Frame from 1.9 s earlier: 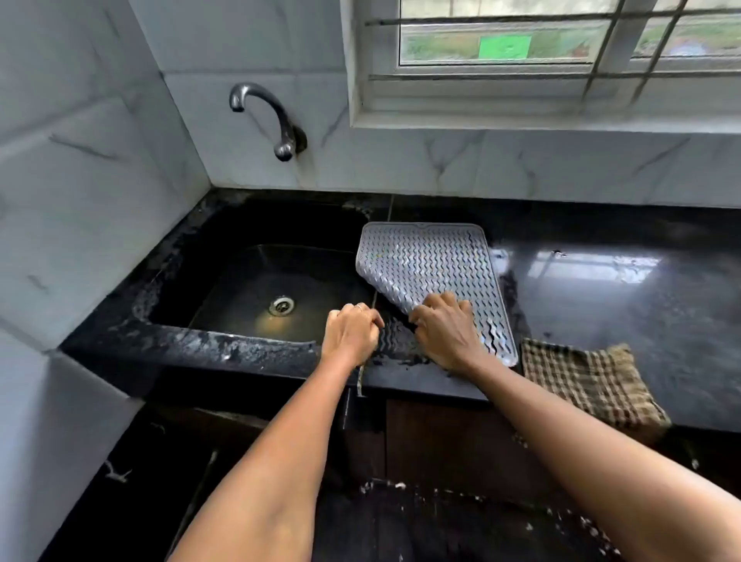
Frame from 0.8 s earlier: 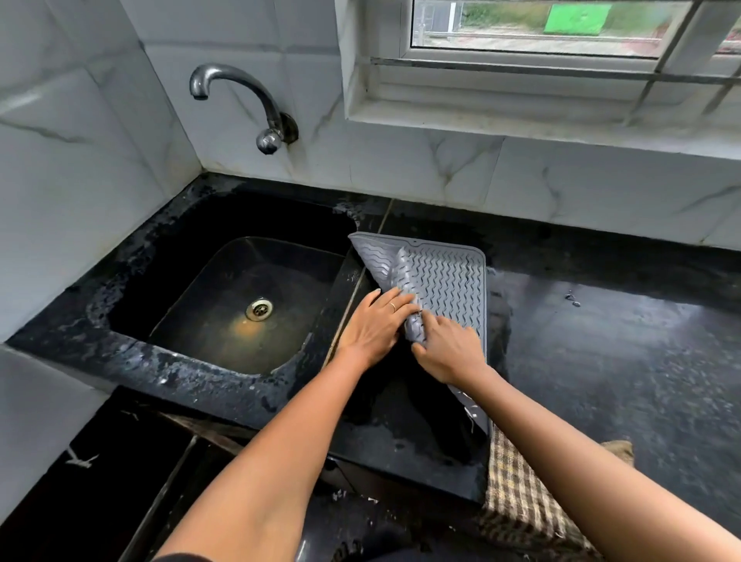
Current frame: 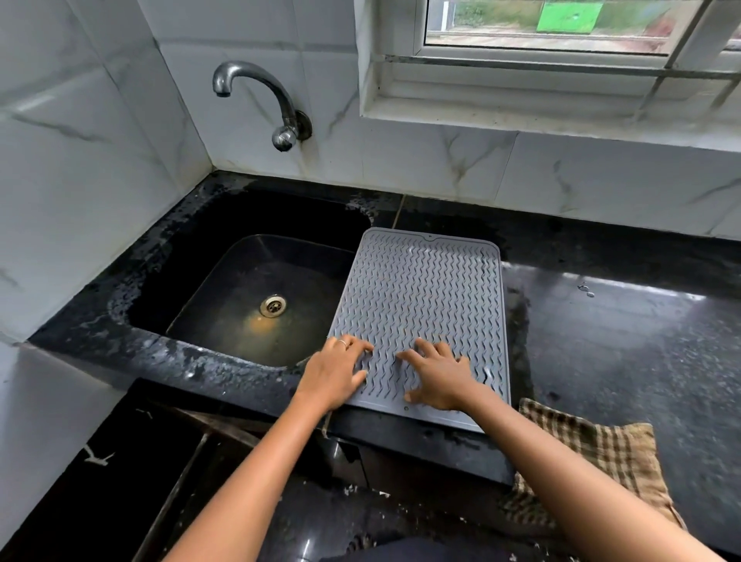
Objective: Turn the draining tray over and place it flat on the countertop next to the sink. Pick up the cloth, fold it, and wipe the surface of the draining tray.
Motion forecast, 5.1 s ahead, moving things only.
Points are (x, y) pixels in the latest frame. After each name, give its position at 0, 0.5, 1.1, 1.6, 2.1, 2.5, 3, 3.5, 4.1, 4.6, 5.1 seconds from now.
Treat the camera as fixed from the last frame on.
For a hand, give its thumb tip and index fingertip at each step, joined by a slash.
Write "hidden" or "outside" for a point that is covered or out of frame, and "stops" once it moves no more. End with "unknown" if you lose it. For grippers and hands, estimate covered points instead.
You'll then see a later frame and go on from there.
brown checked cloth: (596, 466) (596, 466) (596, 466) (616, 497) (561, 346) (435, 283) (424, 278) (424, 277) (424, 252) (434, 264) (465, 224)
left hand: (368, 369)/(370, 344) (373, 367)/(372, 342) (507, 394)/(498, 368) (557, 425)/(533, 407) (496, 267)/(482, 263) (389, 312)/(398, 305) (390, 249)/(389, 242) (428, 316)/(422, 276) (402, 231)/(426, 243) (433, 229)/(443, 260) (433, 253)/(429, 233)
right hand: (403, 396)/(399, 349) (401, 386)/(401, 361) (540, 392)/(538, 393) (617, 472)/(635, 450) (557, 282)/(554, 273) (473, 308)/(471, 302) (459, 250)/(456, 244) (421, 301)/(429, 269) (424, 243)/(428, 239) (445, 283)/(441, 239) (479, 236)/(471, 208)

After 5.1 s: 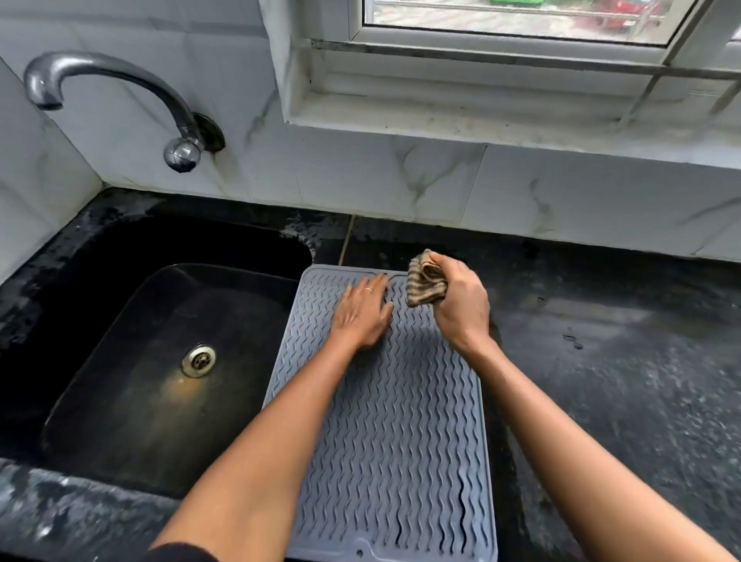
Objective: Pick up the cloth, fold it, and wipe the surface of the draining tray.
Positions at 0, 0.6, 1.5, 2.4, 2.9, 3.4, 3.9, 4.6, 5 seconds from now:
brown checked cloth: (427, 280) (428, 292) (462, 312) (490, 282) (491, 280) (463, 326) (477, 341) (464, 419) (453, 331)
left hand: (391, 302)/(384, 272) (383, 303)/(376, 270) (416, 310)/(428, 275) (461, 311)/(459, 289) (450, 283)/(444, 279) (447, 281)/(444, 277) (449, 283)/(447, 278) (442, 313)/(450, 290) (421, 343)/(420, 316)
right hand: (446, 286)/(435, 249) (416, 290)/(401, 274) (446, 312)/(442, 288) (500, 306)/(497, 272) (503, 303)/(497, 270) (454, 324)/(452, 298) (478, 322)/(463, 309) (461, 410)/(446, 386) (456, 329)/(443, 308)

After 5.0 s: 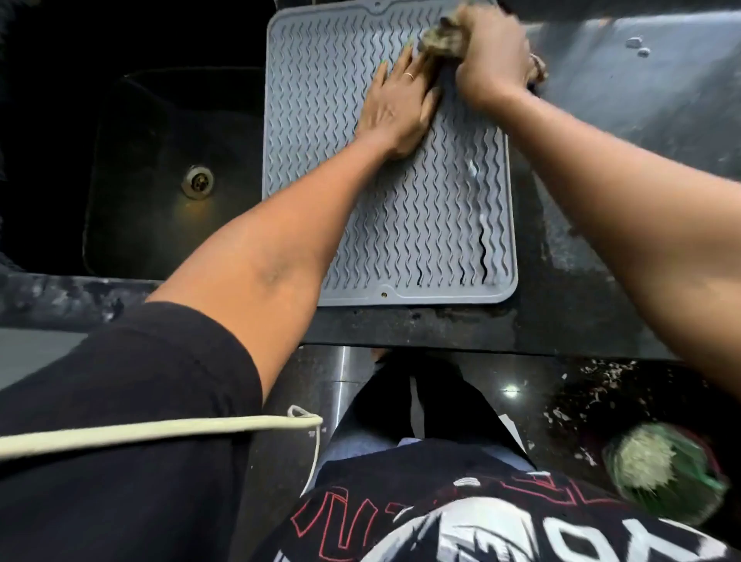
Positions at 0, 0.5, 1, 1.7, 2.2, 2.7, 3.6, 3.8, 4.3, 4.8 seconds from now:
brown checked cloth: (475, 49) (480, 131) (487, 123) (507, 159) (506, 168) (497, 282) (426, 28) (431, 39) outside (431, 122)
left hand: (433, 88)/(430, 56) (430, 88)/(430, 44) (438, 126)/(443, 84) (433, 156)/(427, 118) (424, 186)/(411, 144) (408, 196)/(400, 152) (376, 59)/(363, 15) (366, 58)/(362, 11) (370, 56)/(360, 12) (371, 55)/(364, 10)
right hand: (479, 51)/(460, 28) (477, 133)/(457, 121) (487, 142)/(468, 114) (483, 182)/(471, 145) (511, 162)/(487, 153) (491, 309)/(452, 289) (409, 50)/outside (431, 56)/(408, 14) (434, 16)/outside (430, 129)/(414, 129)

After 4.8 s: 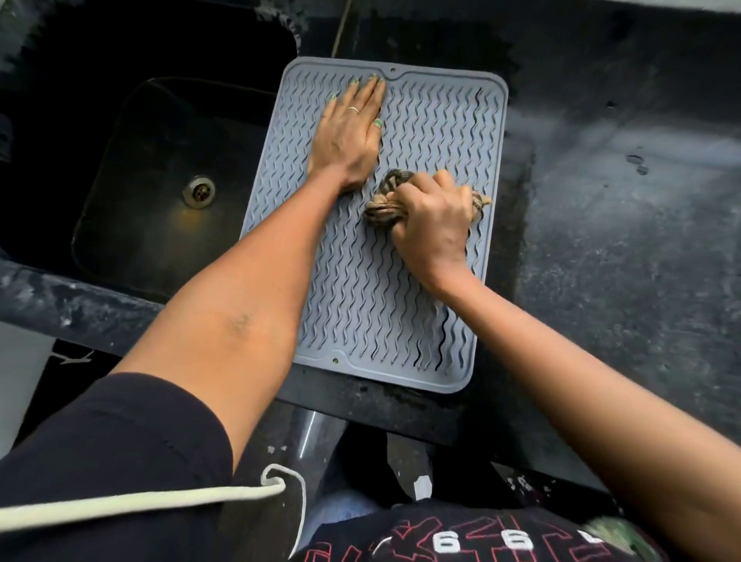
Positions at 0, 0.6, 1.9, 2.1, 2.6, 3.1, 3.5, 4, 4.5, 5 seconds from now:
brown checked cloth: (417, 199) (430, 169) (408, 260) (389, 351) (385, 121) (394, 104) (383, 136) (371, 207) (396, 101) (343, 274)
left hand: (376, 118)/(377, 74) (375, 116)/(376, 75) (359, 212)/(360, 169) (359, 212)/(360, 168) (351, 128)/(347, 87) (343, 101)/(354, 64) (343, 87)/(355, 62) (344, 85)/(354, 60) (332, 84)/(334, 65) (349, 103)/(350, 66)
right hand: (414, 206)/(400, 202) (420, 182)/(400, 145) (403, 271)/(378, 232) (391, 366)/(363, 345) (413, 135)/(380, 109) (381, 107)/(371, 78) (401, 127)/(372, 105) (356, 208)/(346, 197) (385, 116)/(371, 78) (335, 272)/(318, 264)

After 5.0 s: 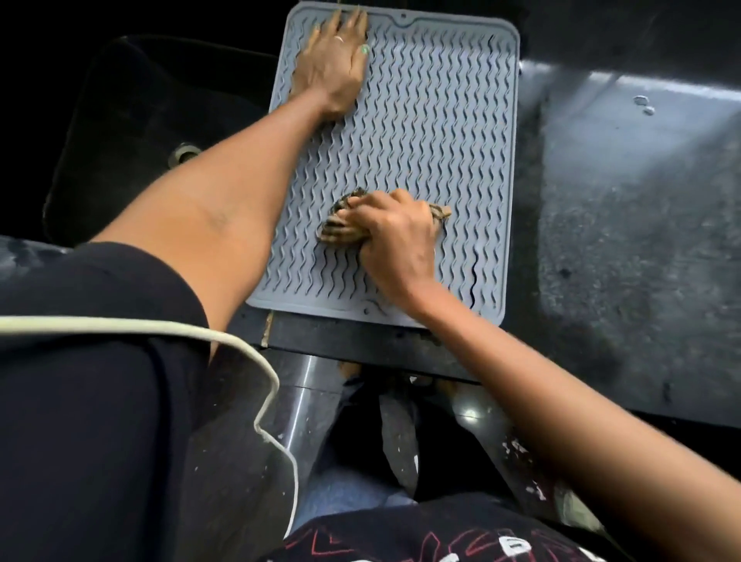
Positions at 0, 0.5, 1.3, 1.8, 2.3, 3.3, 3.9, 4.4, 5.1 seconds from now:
brown checked cloth: (373, 219) (379, 219) (370, 314) (380, 47) (361, 57) (344, 134) (343, 171) (355, 108) (352, 155)
left hand: (364, 45)/(362, 6) (345, 90)/(345, 48) (336, 116)/(331, 76) (317, 15)/outside outside outside (353, 8)/(332, 5) (327, 42)/(336, 31) (333, 118)/(325, 108)
right hand: (364, 216)/(345, 209) (378, 219)/(360, 213) (378, 321)/(349, 312) (406, 76)/(374, 50) (354, 57)/(332, 41) (353, 123)/(329, 110) (332, 173)/(317, 165) (348, 111)/(332, 106) (347, 159)/(325, 145)

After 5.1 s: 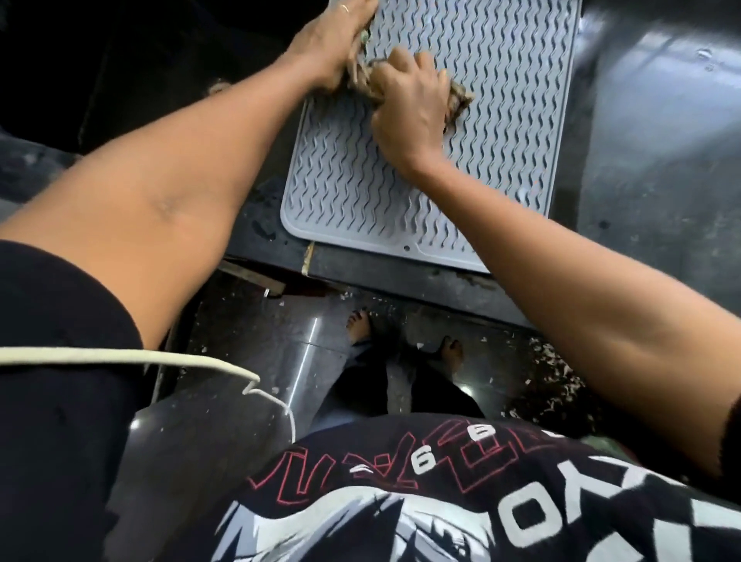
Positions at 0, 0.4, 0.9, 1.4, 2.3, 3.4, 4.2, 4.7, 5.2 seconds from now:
brown checked cloth: (403, 90) (376, 133) (364, 241) outside outside (349, 131) (400, 135) (438, 80) outside
left hand: (386, 50)/(376, 41) (364, 32)/outside (364, 5)/(368, 2) outside outside outside (363, 35)/outside (375, 31)/outside (462, 8)/outside
right hand: (399, 92)/(376, 78) (393, 131)/(363, 113) (363, 251)/(330, 240) outside outside (336, 134)/(308, 115) (416, 143)/(374, 102) (400, 120)/(412, 63) outside

